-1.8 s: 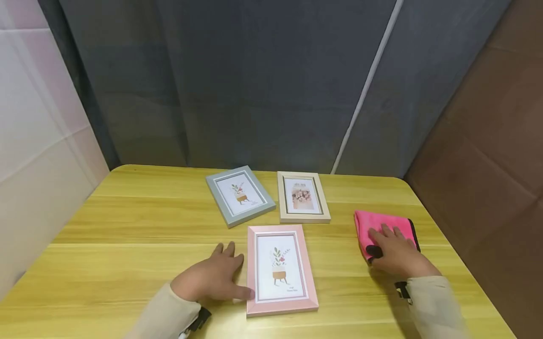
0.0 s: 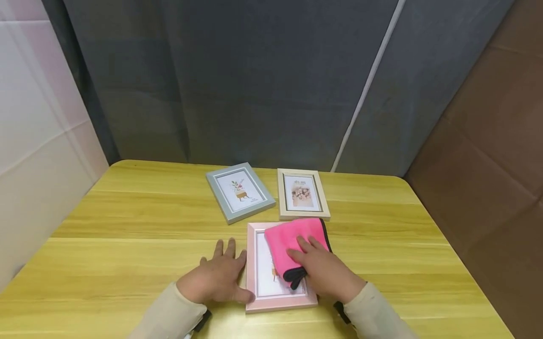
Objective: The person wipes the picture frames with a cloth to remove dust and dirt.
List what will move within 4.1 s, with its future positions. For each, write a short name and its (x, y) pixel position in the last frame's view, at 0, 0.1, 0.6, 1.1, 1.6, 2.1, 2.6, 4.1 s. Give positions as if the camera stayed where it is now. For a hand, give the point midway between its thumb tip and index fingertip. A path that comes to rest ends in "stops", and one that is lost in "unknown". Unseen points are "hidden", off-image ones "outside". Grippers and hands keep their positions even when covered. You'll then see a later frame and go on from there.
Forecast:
pink cloth with black trim: (298, 248) (296, 241) (301, 276) (297, 250) (297, 252) (302, 282) (295, 242) (296, 241)
right hand: (284, 262) (285, 254) (293, 289) (289, 262) (287, 266) (287, 301) (287, 256) (286, 254)

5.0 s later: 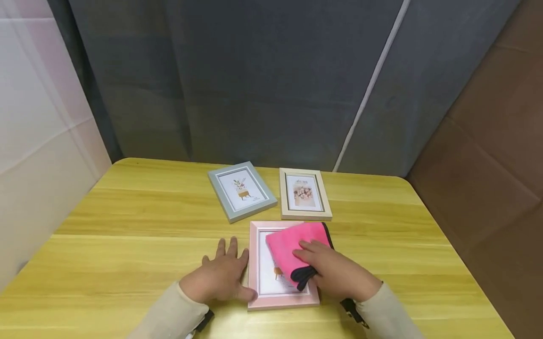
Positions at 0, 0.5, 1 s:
pink cloth with black trim: (300, 250) (296, 242) (300, 270)
right hand: (290, 262) (287, 256) (293, 282)

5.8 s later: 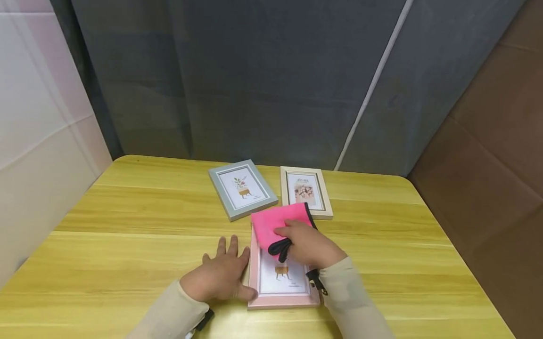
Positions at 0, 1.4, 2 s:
right hand: (269, 238) (275, 236) (259, 247)

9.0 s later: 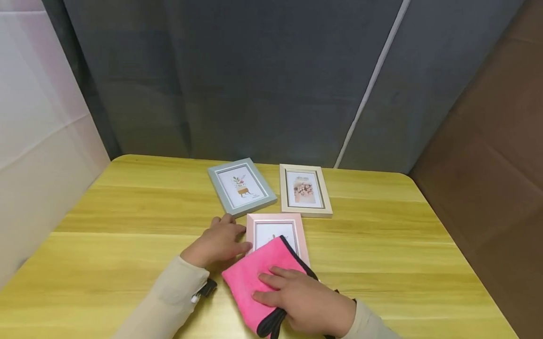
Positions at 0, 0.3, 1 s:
pink cloth with black trim: (266, 280) (295, 263) (296, 261)
right hand: (262, 296) (282, 285) (281, 284)

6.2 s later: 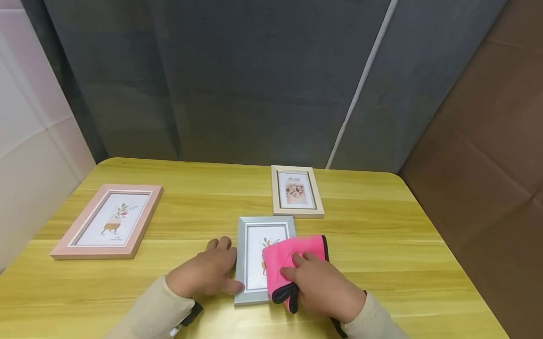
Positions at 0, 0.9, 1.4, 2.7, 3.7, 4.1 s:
pink cloth with black trim: (295, 266) (294, 268) (292, 245) (294, 258) (292, 250) (290, 240)
right hand: (275, 282) (284, 281) (280, 257) (279, 272) (278, 262) (277, 251)

